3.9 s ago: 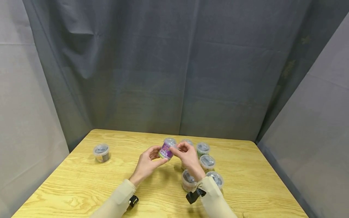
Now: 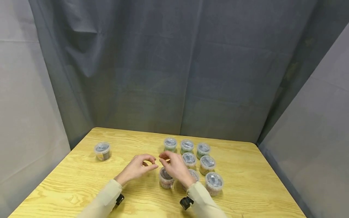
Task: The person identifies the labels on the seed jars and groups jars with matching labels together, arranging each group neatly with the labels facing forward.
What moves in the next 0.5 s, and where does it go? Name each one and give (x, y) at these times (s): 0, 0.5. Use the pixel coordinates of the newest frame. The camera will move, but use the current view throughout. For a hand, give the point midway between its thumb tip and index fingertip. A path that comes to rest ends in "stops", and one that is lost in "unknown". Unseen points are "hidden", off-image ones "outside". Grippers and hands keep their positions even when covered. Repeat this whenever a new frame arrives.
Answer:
left hand: (162, 164) (141, 152)
right hand: (164, 156) (148, 154)

